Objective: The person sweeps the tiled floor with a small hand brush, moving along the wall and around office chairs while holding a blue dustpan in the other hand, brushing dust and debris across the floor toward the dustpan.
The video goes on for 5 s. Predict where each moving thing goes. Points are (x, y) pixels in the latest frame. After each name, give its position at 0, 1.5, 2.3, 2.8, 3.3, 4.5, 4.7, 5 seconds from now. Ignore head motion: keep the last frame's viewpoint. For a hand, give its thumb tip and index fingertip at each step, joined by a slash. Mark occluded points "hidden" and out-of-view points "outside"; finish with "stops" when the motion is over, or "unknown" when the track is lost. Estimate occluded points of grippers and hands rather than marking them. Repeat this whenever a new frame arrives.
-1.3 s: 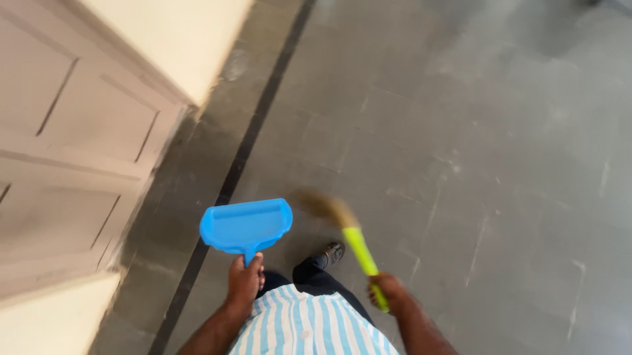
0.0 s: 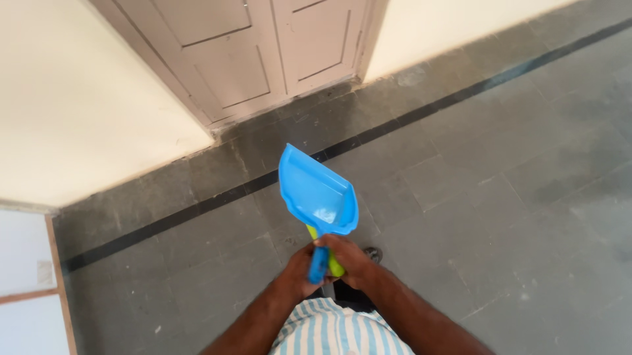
blue plastic dustpan: (317, 197) (451, 217) (455, 197) (463, 199) (480, 237) (506, 241) (522, 231) (553, 212)
hand broom with green handle: (324, 250) (380, 210) (334, 161) (311, 91) (385, 151) (406, 76) (393, 70) (437, 127)
left hand: (318, 235)/(337, 241) (356, 259)/(347, 235) (325, 195)/(316, 185) (305, 128)/(296, 110) (333, 158)/(347, 150) (372, 111)/(372, 92) (378, 97)/(373, 82) (414, 131)/(402, 138)
right hand: (319, 240)/(318, 245) (445, 245)/(448, 251) (441, 217)/(444, 224) (447, 216)/(447, 225) (449, 240)/(449, 249) (478, 246)/(478, 258) (497, 237)/(495, 250) (530, 230)/(525, 240)

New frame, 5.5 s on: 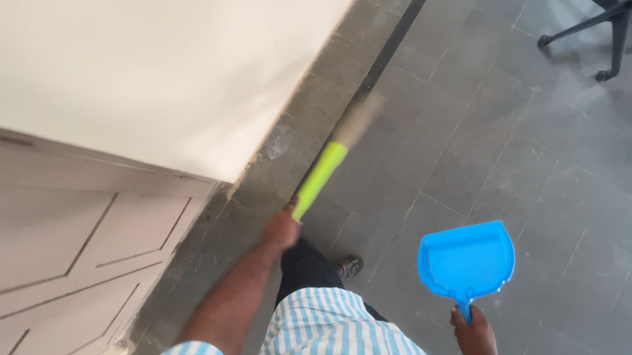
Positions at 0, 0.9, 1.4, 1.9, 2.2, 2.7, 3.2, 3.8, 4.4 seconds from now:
blue plastic dustpan: (466, 262) (478, 252) (459, 271) (461, 258) (434, 214) (388, 160) (374, 151) (330, 158) (319, 165)
hand broom with green handle: (334, 154) (343, 74) (368, 145) (332, 76) (351, 124) (450, 154) (404, 142) (454, 202) (391, 140)
left hand: (303, 220)/(297, 190) (305, 122)/(303, 98) (332, 172)/(337, 154) (302, 127)/(300, 104) (337, 155)/(333, 154) (408, 192)/(407, 190) (391, 156)/(391, 175) (344, 173)/(345, 181) (331, 186)/(330, 195)
right hand: (451, 304)/(454, 309) (440, 284)/(441, 286) (423, 289)/(424, 293) (426, 285)/(424, 291) (416, 235)/(420, 237) (405, 170)/(398, 185) (381, 176)/(378, 176) (437, 234)/(440, 241) (399, 175)/(403, 163)

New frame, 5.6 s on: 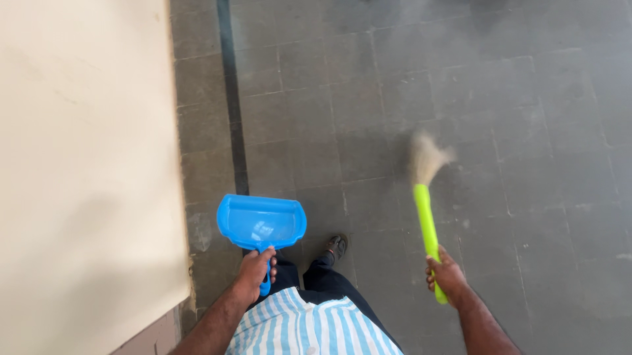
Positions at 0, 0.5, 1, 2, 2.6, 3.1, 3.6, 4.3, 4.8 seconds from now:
blue plastic dustpan: (262, 224) (270, 195) (330, 170) (346, 122) (380, 127) (419, 146) (470, 167) (471, 137) (452, 84)
hand broom with green handle: (424, 205) (416, 249) (382, 261) (397, 217) (411, 305) (471, 249) outside (556, 239) (520, 153)
left hand: (274, 247)/(274, 254) (284, 228)/(280, 237) (327, 206)/(322, 207) (324, 150)/(319, 150) (357, 143)/(347, 148) (394, 166)/(385, 167) (444, 187)/(434, 185) (451, 164)/(439, 163) (440, 114)/(430, 116)
right hand: (426, 255)/(433, 243) (419, 296)/(424, 288) (405, 302)/(410, 294) (378, 225)/(366, 231) (359, 294)/(359, 306) (435, 271)/(437, 273) (428, 350)/(414, 351) (501, 252)/(503, 253) (497, 171)/(494, 170)

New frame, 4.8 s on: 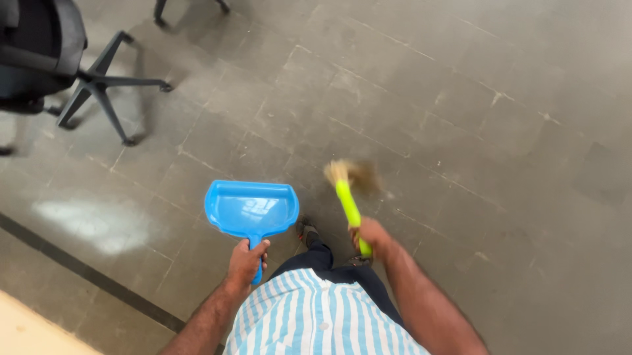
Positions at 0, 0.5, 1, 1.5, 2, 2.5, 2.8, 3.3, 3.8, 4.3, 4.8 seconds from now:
blue plastic dustpan: (252, 210) (239, 215) (271, 210) (285, 251) (295, 254) (288, 245) (272, 252) (224, 231) (204, 249) (207, 230) (211, 251)
hand broom with green handle: (345, 194) (348, 178) (390, 138) (324, 198) (372, 92) (308, 187) (337, 128) (263, 171) (269, 131) (229, 133) (189, 117)
left hand: (268, 239)/(265, 246) (262, 233)/(261, 240) (300, 225)/(303, 231) (322, 251)/(326, 256) (327, 252)/(332, 258) (321, 243)/(327, 248) (304, 248)/(309, 253) (252, 223)/(257, 227) (231, 240)/(237, 247) (234, 223)/(239, 229) (240, 236)/(246, 241)
right hand: (346, 223)/(343, 225) (393, 231)/(390, 209) (416, 177)/(416, 172) (372, 206)/(375, 207) (399, 110)/(404, 114) (360, 189)/(356, 186) (367, 148)/(368, 151) (327, 170)/(320, 158) (300, 147)/(302, 148) (279, 153)/(278, 138) (214, 129)/(213, 125)

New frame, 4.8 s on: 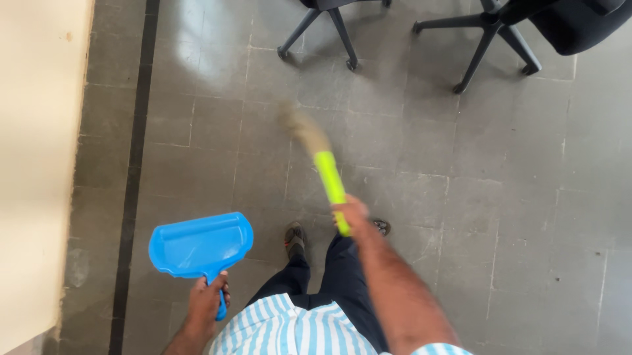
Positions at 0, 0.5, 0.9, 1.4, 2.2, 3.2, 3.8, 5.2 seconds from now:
blue plastic dustpan: (201, 247) (276, 175) (349, 146) (378, 125) (453, 49) (515, 119) (520, 169) (613, 142)
hand broom with green handle: (324, 163) (504, 174) (385, 197) (544, 225) (540, 131) (420, 213) (419, 322) (494, 217)
left hand: (227, 269)/(224, 275) (287, 217)/(284, 222) (350, 187)/(346, 191) (375, 165)/(368, 171) (437, 84)/(428, 86) (482, 134)/(472, 131) (486, 175)/(479, 169) (585, 142)/(577, 140)
right hand: (322, 197)/(326, 188) (472, 208)/(477, 212) (401, 243)/(402, 233) (511, 258)/(515, 252) (493, 176)/(506, 177) (401, 249)/(386, 245) (330, 275)/(339, 297) (470, 199)/(462, 205)

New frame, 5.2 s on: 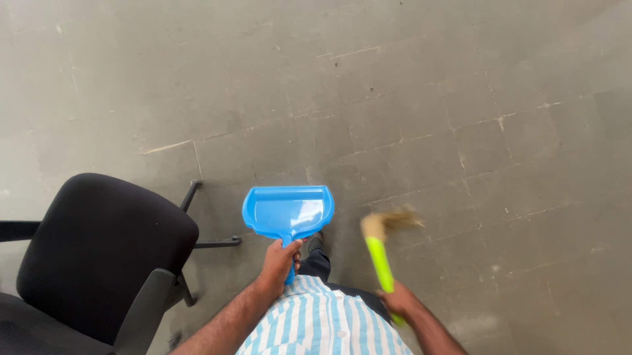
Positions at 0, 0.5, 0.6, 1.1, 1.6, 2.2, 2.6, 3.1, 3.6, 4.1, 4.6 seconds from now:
blue plastic dustpan: (288, 213) (288, 204) (284, 205) (274, 173) (295, 138) (275, 143) (253, 103) (199, 105) (207, 90) (240, 71) (290, 13)
hand broom with green handle: (376, 248) (392, 170) (430, 186) (380, 181) (434, 101) (382, 108) (383, 73) (324, 148) (330, 52) (415, 155) (401, 49)
left hand: (299, 242)/(298, 245) (302, 235)/(299, 239) (301, 233)/(300, 237) (293, 198)/(291, 204) (316, 163)/(314, 167) (299, 166)/(297, 172) (270, 133)/(269, 138) (219, 131)/(216, 136) (226, 118)/(225, 123) (255, 99)/(254, 104) (303, 46)/(300, 51)
right hand: (374, 289)/(379, 285) (397, 255)/(411, 232) (419, 273)/(438, 254) (384, 211)/(391, 215) (442, 180)/(459, 161) (381, 143)/(389, 142) (375, 139)/(389, 130) (323, 186)/(330, 181) (327, 120)/(346, 108) (393, 175)/(393, 186) (402, 105)/(421, 96)

